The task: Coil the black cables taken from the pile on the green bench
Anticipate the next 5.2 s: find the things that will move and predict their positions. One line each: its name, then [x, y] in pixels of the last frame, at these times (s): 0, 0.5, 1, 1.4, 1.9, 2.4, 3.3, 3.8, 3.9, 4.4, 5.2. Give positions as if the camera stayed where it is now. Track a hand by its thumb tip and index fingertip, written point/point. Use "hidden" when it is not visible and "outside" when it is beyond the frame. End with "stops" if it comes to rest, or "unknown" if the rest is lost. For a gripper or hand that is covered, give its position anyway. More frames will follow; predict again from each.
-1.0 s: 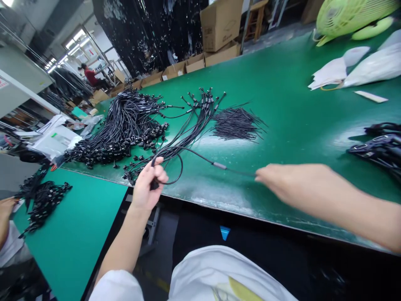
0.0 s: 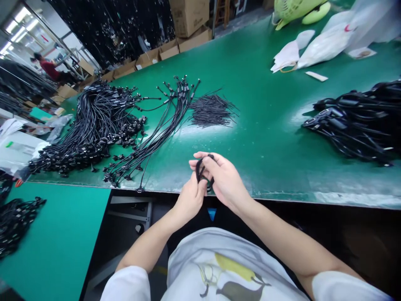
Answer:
black cable: [204, 173] [210, 190] [220, 186] [217, 180] [212, 174] [205, 164] [200, 159] [198, 177] [199, 179] [190, 166] [195, 169]
black twist tie: hidden hidden hidden hidden hidden [218, 89] [199, 167] hidden hidden hidden [201, 176]
left hand: [206, 180]/[209, 177] [205, 176]/[220, 195] [221, 179]/[225, 192] [217, 178]/[219, 189] [211, 172]/[212, 183] [198, 164]/[205, 173] [196, 164]/[200, 156] [203, 177]/[201, 163] [205, 179]/[203, 165] [187, 170]/[196, 168] [194, 171]/[212, 183]
right hand: [201, 158]/[200, 158] [201, 152]/[203, 158] [212, 141]/[220, 153] [217, 170]/[212, 172] [215, 178]/[220, 178] [217, 86]/[218, 86] [203, 172]/[202, 173] [205, 184]/[207, 182] [207, 183]/[211, 184] [194, 167]/[200, 176] [203, 173]/[211, 184]

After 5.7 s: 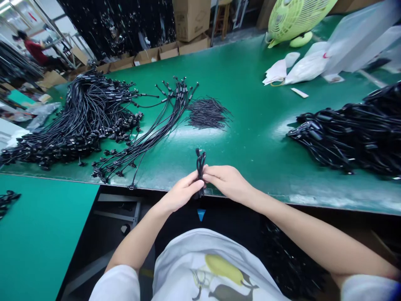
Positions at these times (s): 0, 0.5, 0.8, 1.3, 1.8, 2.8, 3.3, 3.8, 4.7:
black cable: [200, 173] [199, 178] [206, 172] [204, 167] [209, 161] [258, 146] hidden hidden hidden
black cable: hidden hidden hidden hidden hidden hidden hidden [145, 132] [164, 55]
black twist tie: [200, 175] [206, 173] [209, 172] hidden hidden hidden hidden hidden hidden
left hand: [207, 182]/[213, 171] [207, 182]/[210, 177] [202, 179]/[202, 167] [204, 169]/[205, 156] [215, 165]/[210, 147] [202, 168]/[208, 152] [147, 149]/[150, 144] [146, 132]/[147, 131] [94, 139]/[97, 137]
right hand: [202, 174]/[208, 184] [202, 179]/[208, 171] [212, 174]/[226, 171] [205, 174]/[202, 165] [210, 163]/[211, 145] [258, 144]/[262, 146] unknown

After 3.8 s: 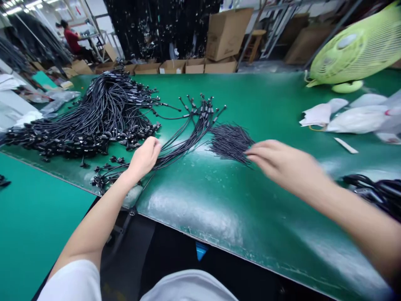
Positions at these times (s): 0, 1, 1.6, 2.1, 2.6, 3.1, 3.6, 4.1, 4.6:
black cable: [162, 149] [220, 77] [209, 238] [167, 197] [214, 216] [226, 220] [231, 227] [227, 233] [234, 248]
left hand: [164, 149]/[164, 148] [104, 150]/[108, 147] [199, 263]/[217, 255] [141, 218]/[154, 194] [216, 242]/[222, 236] [215, 223]/[218, 233] [214, 219]/[223, 237] [216, 228]/[213, 249] [242, 271]/[237, 246]

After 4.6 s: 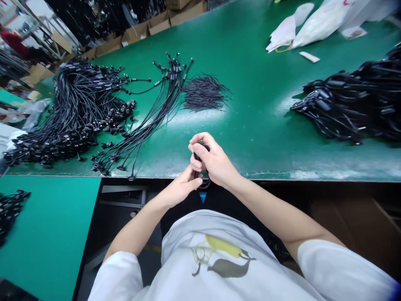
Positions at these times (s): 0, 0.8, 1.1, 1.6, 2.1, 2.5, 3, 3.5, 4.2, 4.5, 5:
black cable: [202, 167] [204, 180] [202, 157] [181, 147] [186, 151] [185, 151] [203, 181] [208, 174] [212, 179] [209, 177] [206, 167]
left hand: [208, 178]/[209, 169] [202, 176]/[217, 187] [201, 152]/[210, 168] [177, 140]/[189, 150] [180, 142]/[196, 155] [180, 144]/[195, 157] [207, 177]/[214, 185] [212, 168]/[213, 179] [215, 177]/[216, 189] [212, 177]/[213, 189] [204, 170]/[202, 178]
right hand: [191, 145]/[194, 145] [190, 144]/[193, 154] [197, 139]/[197, 140] [195, 168]/[188, 162] [196, 171]/[187, 173] [196, 171]/[184, 171] [206, 184]/[207, 173] [214, 170]/[213, 169] [219, 172]/[223, 178] [215, 176]/[221, 180] [214, 167]/[213, 170]

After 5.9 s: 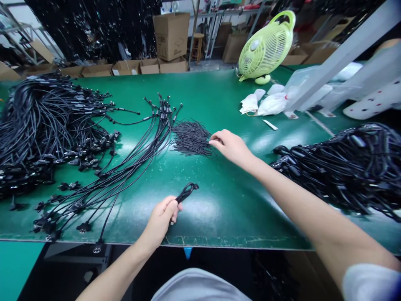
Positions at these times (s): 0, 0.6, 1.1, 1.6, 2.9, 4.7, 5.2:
black cable: [182, 197] [180, 200] [178, 234] [180, 238] [180, 246] outside hidden
black twist tie: [209, 141] [225, 162] hidden hidden [182, 246] hidden hidden
left hand: [178, 198]/[181, 210] [179, 203]/[183, 200] [185, 230]/[194, 218] [186, 239]/[189, 215] [172, 211]/[198, 208] [180, 212]/[179, 198] [110, 175]/[115, 167]
right hand: [208, 146]/[207, 147] [222, 165]/[222, 168] [192, 250]/[185, 242] [193, 249]/[194, 241] [187, 242]/[198, 253] [378, 171]/[371, 152] unknown

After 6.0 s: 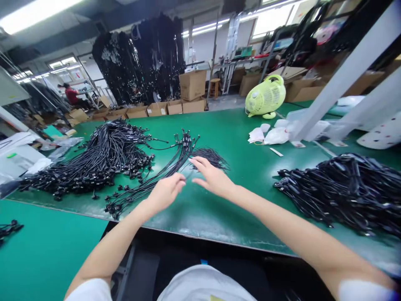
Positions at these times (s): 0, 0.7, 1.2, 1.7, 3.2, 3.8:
black cable: [183, 174] [194, 198] [185, 166] [203, 183] [215, 194] [221, 212]
left hand: [179, 181]/[182, 181] [190, 187]/[193, 188] [169, 163]/[176, 160] [202, 180]/[206, 180] [207, 190]/[212, 205] [223, 212]/[220, 225]
right hand: [195, 176]/[190, 165] [220, 200]/[223, 203] [252, 182]/[243, 183] [228, 201]/[230, 205] [223, 177]/[220, 189] [220, 178]/[212, 186]

